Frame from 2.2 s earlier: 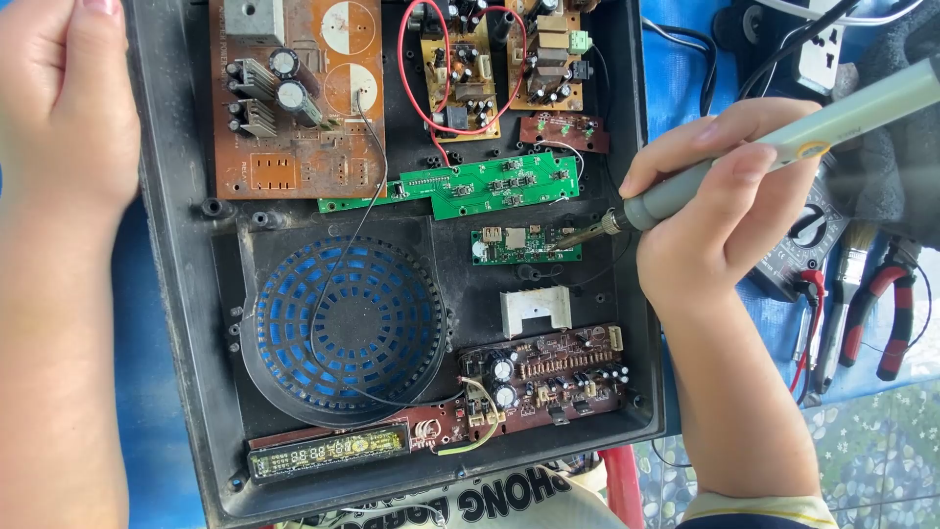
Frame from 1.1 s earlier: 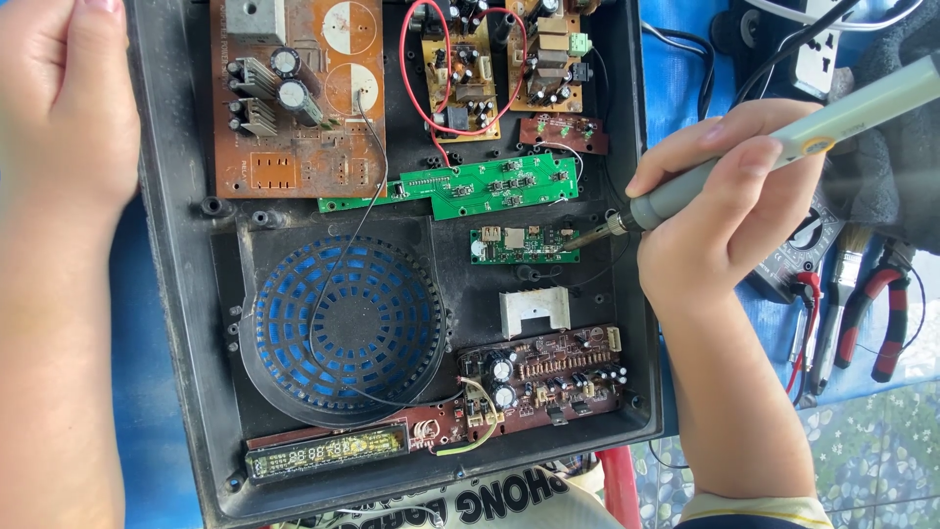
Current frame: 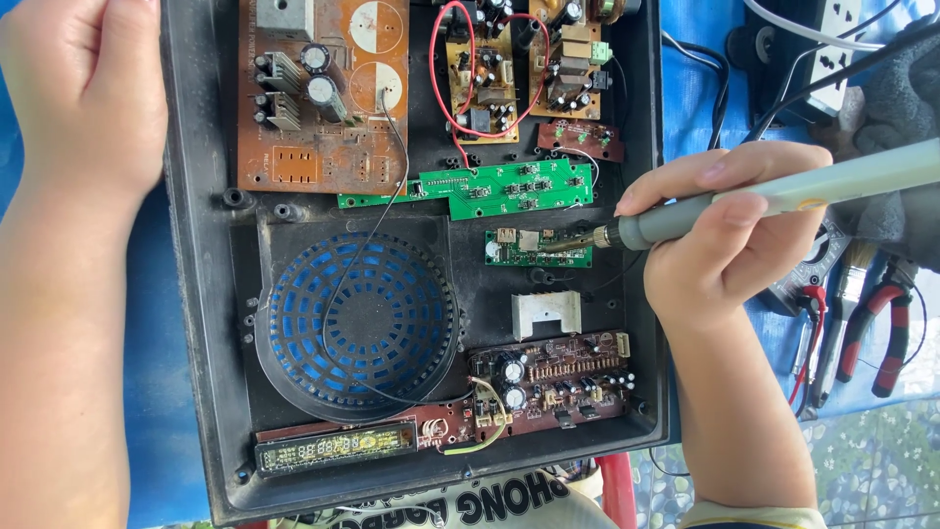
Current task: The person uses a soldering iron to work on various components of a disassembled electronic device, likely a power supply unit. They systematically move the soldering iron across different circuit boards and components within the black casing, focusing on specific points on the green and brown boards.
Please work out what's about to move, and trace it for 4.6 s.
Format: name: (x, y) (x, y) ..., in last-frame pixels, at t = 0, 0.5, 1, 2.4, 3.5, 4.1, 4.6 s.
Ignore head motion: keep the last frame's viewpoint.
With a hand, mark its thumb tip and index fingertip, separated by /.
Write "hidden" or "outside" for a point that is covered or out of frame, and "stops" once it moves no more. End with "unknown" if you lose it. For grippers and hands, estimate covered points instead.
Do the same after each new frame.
grey-green soldering iron: (749, 198) (715, 218) (719, 235) (725, 226) (718, 224) (715, 225) (706, 228)
right hand: (752, 201)/(725, 176) (699, 228)/(692, 182) (714, 243)/(701, 206) (731, 234)/(712, 194) (716, 231)/(690, 190) (716, 237)/(703, 195) (704, 244)/(686, 203)

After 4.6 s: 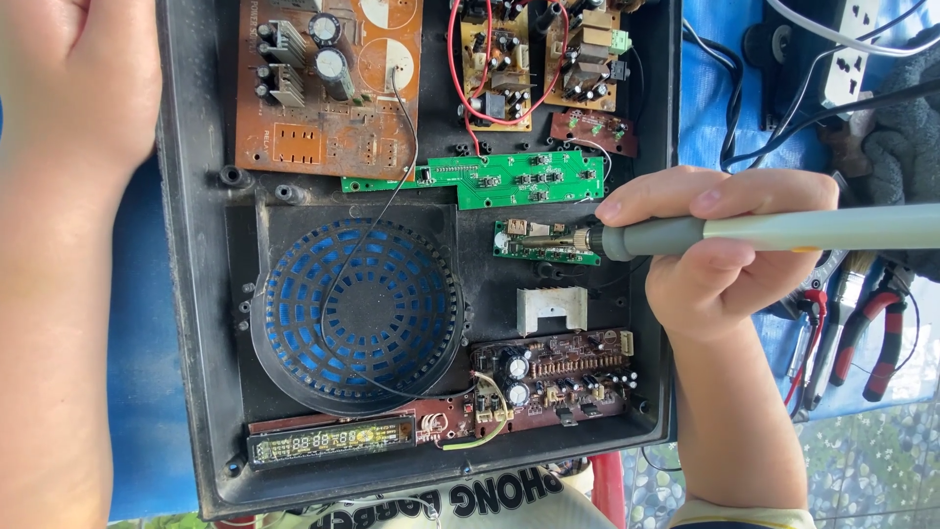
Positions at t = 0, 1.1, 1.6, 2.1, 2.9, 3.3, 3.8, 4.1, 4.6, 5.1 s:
grey-green soldering iron: (737, 231) (740, 229) (768, 211) (791, 203) (830, 199) (850, 215) (852, 221) (850, 212) (841, 207) (827, 200)
right hand: (737, 247)/(715, 203) (748, 243)/(723, 200) (799, 217)/(747, 179) (838, 199)/(780, 168) (853, 200)/(790, 169) (858, 215)/(800, 176) (843, 223)/(799, 183) (855, 218)/(794, 179) (848, 209)/(790, 168) (853, 203)/(796, 159)

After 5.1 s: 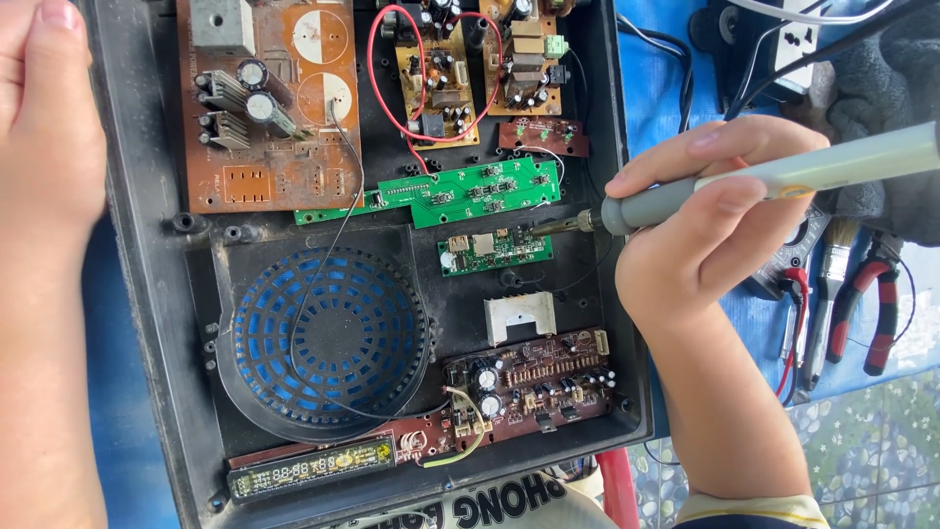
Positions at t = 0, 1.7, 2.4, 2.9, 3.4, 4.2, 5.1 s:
grey-green soldering iron: (737, 184) (687, 297) (711, 302) (708, 327) (721, 345) (730, 319) (739, 290)
left hand: (48, 7)/(67, 81) (47, 13)/(65, 77) (58, 4)/(61, 107) (58, 3)/(55, 103) outside/(58, 103) (57, 5)/(70, 100) (51, 14)/(75, 87)
right hand: (751, 187)/(711, 144) (629, 334)/(604, 303) (659, 327)/(624, 309) (642, 359)/(613, 325) (658, 375)/(625, 339) (666, 335)/(640, 320) (665, 308)/(678, 310)

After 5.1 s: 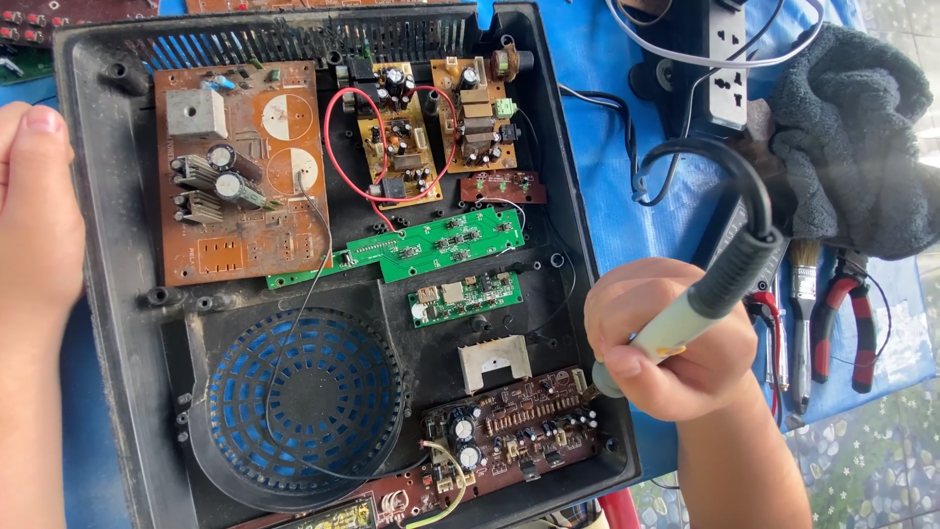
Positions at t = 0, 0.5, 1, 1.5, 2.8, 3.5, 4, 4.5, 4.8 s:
grey-green soldering iron: (676, 325) (657, 346) (639, 345) (645, 344) (664, 301) (657, 288) (643, 299) (653, 291) (651, 291)
right hand: (609, 348)/(626, 347) (602, 374)/(588, 358) (582, 394)/(564, 361) (585, 392)/(569, 363) (612, 325)/(628, 338) (610, 315)/(630, 329) (598, 324)/(613, 333) (611, 320)/(612, 326) (611, 327)/(588, 319)

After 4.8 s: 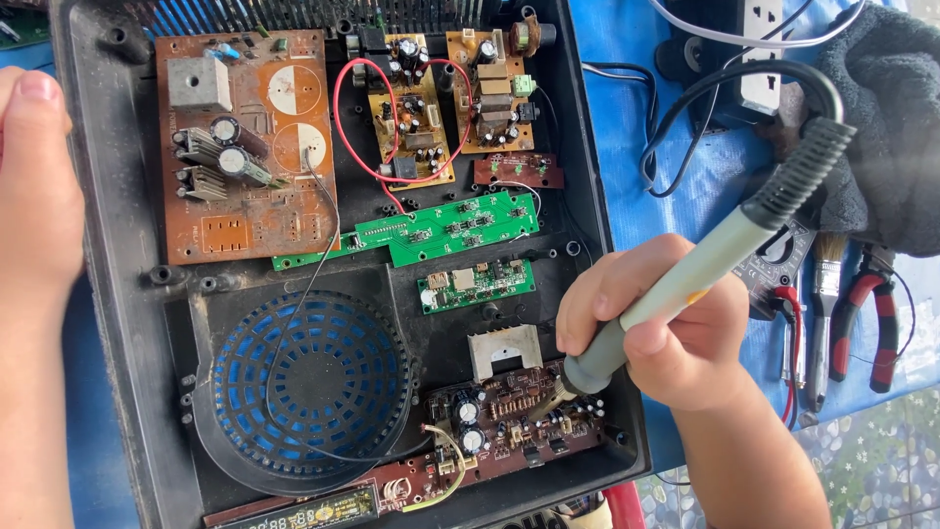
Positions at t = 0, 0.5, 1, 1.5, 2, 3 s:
grey-green soldering iron: (679, 285) (663, 307) (638, 361) (639, 376) (645, 383) (666, 393)
left hand: (31, 86)/(52, 143) (29, 82)/(51, 135) (30, 84)/(41, 150) (29, 86)/(47, 135) (30, 84)/(40, 151) (45, 101)/(65, 91)
right hand: (635, 323)/(608, 312) (602, 359)/(592, 343) (576, 418)/(572, 384) (577, 434)/(572, 400) (581, 442)/(574, 402) (603, 448)/(582, 407)

